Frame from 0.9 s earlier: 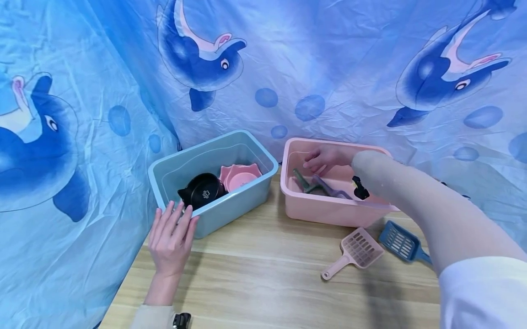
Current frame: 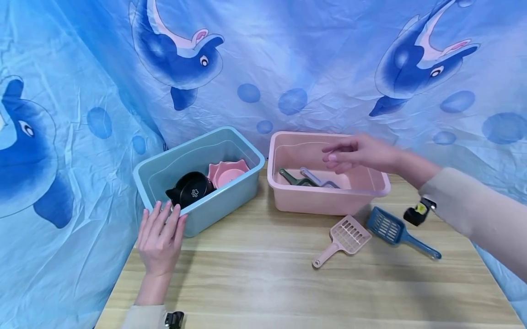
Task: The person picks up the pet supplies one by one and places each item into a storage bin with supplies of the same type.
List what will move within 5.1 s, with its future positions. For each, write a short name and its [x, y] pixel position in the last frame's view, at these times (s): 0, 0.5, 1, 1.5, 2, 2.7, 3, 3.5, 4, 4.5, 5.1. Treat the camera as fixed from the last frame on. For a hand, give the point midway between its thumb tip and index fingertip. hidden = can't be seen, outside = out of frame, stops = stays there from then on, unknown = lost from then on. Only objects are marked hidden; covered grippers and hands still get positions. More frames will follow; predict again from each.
pink litter scoop: [344, 240] [344, 240] [344, 240] [344, 240] [344, 240] [344, 240] [345, 240] [346, 241] [368, 234] [378, 231] [372, 153]
right hand: [323, 154] [354, 195] [357, 229] [362, 250] [344, 260] [331, 253] [331, 254] [332, 256] [350, 256] [361, 252] [357, 183]

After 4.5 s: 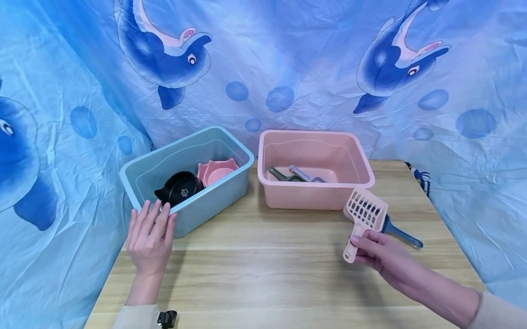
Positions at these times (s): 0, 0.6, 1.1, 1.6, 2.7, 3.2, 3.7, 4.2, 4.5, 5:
pink litter scoop: [363, 222] [356, 147] [321, 144] [316, 158] [315, 174] stops
right hand: [348, 242] [343, 176] [330, 165] [328, 170] [358, 147] [404, 168] [408, 204] [410, 219] [408, 229] [402, 239]

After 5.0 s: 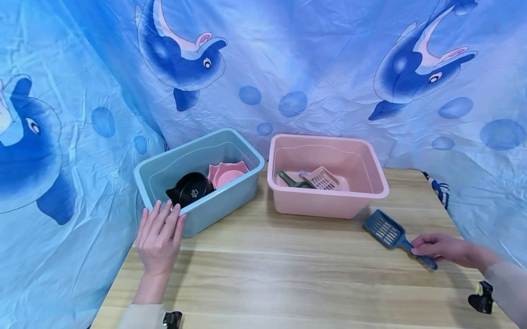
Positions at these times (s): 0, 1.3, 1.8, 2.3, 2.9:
blue litter scoop: [395, 237] hidden [392, 155] [320, 157] [303, 178]

